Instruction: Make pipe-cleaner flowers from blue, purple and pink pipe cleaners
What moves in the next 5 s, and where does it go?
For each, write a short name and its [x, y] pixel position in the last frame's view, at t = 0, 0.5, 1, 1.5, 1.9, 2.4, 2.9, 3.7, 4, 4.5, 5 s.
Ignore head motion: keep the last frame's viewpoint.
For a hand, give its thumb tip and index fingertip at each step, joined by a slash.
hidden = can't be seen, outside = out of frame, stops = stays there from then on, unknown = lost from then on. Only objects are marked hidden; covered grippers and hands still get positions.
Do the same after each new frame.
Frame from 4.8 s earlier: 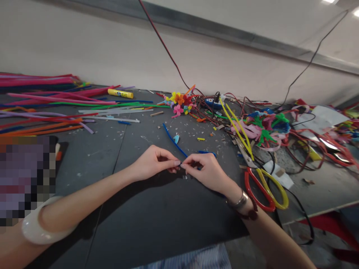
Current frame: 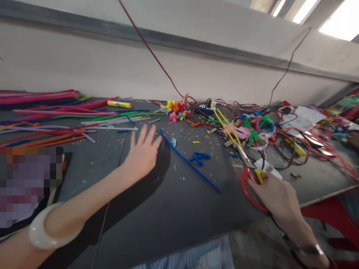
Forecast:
long blue pipe cleaner: [188, 162] [190, 168] [174, 149] [175, 152] [171, 155] [173, 158] [173, 159] [174, 159] [174, 161] [172, 161] [172, 163]
left hand: [150, 148]/[159, 137] [182, 178]/[195, 170] [161, 151]/[173, 145] [175, 157]/[177, 164] [173, 160]/[177, 161] [174, 163]/[175, 168] [173, 160]/[175, 167] [175, 166]/[178, 169] [176, 167]/[178, 172] [173, 162]/[171, 171] [171, 162]/[170, 171]
right hand: [250, 178]/[260, 185] [212, 181]/[209, 185] [182, 163]/[181, 168] [177, 154]/[173, 151] [177, 157]/[169, 159] [177, 156]/[173, 155] [178, 158]/[171, 156] [176, 155]/[174, 154] [176, 154]/[175, 152] [180, 159]/[170, 160] [174, 166]/[169, 161]

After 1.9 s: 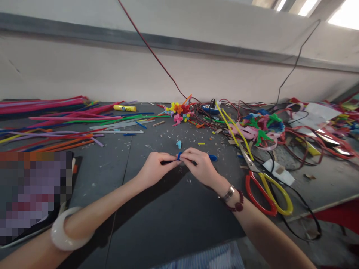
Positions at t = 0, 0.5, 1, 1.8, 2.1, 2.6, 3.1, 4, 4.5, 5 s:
long blue pipe cleaner: [177, 157] [179, 160] [179, 161] [180, 161] [181, 163] [179, 164] [178, 165] [169, 166] [171, 162] [169, 165]
left hand: [180, 162]/[183, 163] [181, 165]/[182, 170] [179, 163]/[181, 169] [181, 168]/[184, 171] [182, 169]/[185, 174] [179, 164]/[178, 173] [178, 165]/[177, 174] [179, 163]/[175, 173] [180, 164]/[180, 166] [176, 164]/[179, 165]
right hand: [183, 159]/[175, 161] [184, 159]/[179, 157] [185, 160]/[178, 159] [182, 157]/[180, 156] [183, 156]/[181, 154] [186, 161]/[176, 162] [181, 168]/[176, 163] [182, 159]/[177, 156] [184, 157]/[182, 161] [183, 161]/[179, 160]

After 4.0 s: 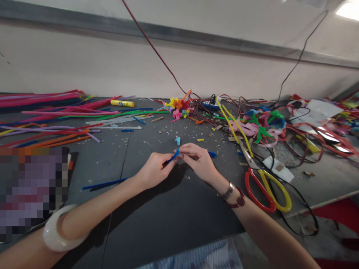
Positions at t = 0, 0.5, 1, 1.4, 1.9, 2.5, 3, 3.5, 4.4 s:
long blue pipe cleaner: [167, 162] [170, 158] [168, 161] [168, 157] [173, 156] [174, 154] [148, 188] [188, 205] [204, 190]
left hand: [178, 159]/[174, 170] [179, 160]/[178, 162] [175, 160]/[178, 162] [174, 160]/[175, 161] [175, 159]/[175, 159] [177, 156]/[173, 161] [174, 161]/[178, 161] [179, 163]/[178, 159] [176, 161]/[175, 161]
right hand: [181, 155]/[176, 153] [183, 153]/[181, 157] [182, 157]/[178, 156] [181, 161]/[179, 167] [179, 159]/[179, 170] [180, 161]/[175, 153] [184, 158]/[177, 159] [179, 163]/[177, 170] [175, 165]/[174, 168]

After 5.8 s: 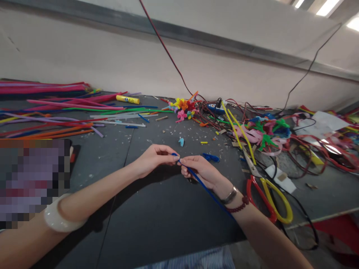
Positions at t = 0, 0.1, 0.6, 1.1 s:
long blue pipe cleaner: [206, 188] [206, 188] [208, 185] [214, 189]
left hand: [179, 159]/[179, 158] [179, 159]/[178, 159] [180, 162]/[183, 152] [180, 159]/[178, 165]

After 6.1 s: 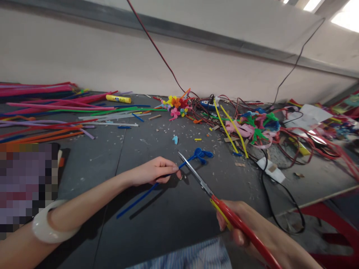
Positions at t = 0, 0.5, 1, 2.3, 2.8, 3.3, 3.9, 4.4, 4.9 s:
red and yellow scissors: hidden hidden [216, 203] [215, 202] [231, 197] [245, 184] [260, 169] stops
long blue pipe cleaner: [154, 187] [154, 187] [154, 187] [153, 188] [152, 182] [142, 158] stops
blue pipe-cleaner petal: hidden hidden hidden hidden [193, 157] [193, 157] [183, 146] [178, 156] [181, 158]
blue pipe-cleaner petal: [202, 160] [202, 160] [202, 160] [202, 160] [202, 160] [202, 160] [184, 160] [183, 151] [182, 155]
left hand: [181, 167]/[181, 181] [181, 167]/[180, 180] [180, 168]/[180, 181] [180, 170]/[180, 182] [175, 158]/[177, 168] [179, 158]/[179, 157] [180, 152]/[180, 153] [178, 158]/[179, 158] [181, 167]/[182, 168]

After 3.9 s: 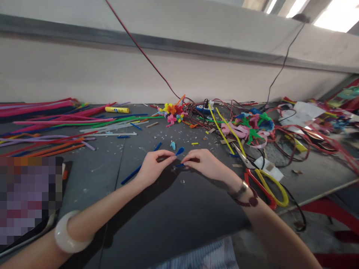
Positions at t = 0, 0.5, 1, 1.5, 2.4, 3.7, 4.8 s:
blue pipe-cleaner petal: [179, 152] [175, 162] [177, 163] [177, 162] [174, 160] [175, 160] [173, 157]
blue pipe-cleaner petal: [181, 165] [179, 157] [179, 160] [178, 160] [177, 160] [178, 158] [175, 155]
blue pipe-cleaner petal: [205, 158] [205, 158] [205, 158] [201, 158] [194, 159] [179, 160] [178, 158]
left hand: [177, 158]/[177, 158] [175, 163]/[177, 164] [179, 172]/[179, 173] [178, 172]/[179, 174] [178, 169]/[179, 172] [177, 169]/[178, 170] [176, 166]/[175, 170]
right hand: [187, 163]/[183, 165] [179, 162]/[176, 157] [178, 164]/[175, 157] [179, 161]/[178, 157] [198, 154]/[196, 154] [179, 161]/[181, 161] [197, 163]/[192, 165]

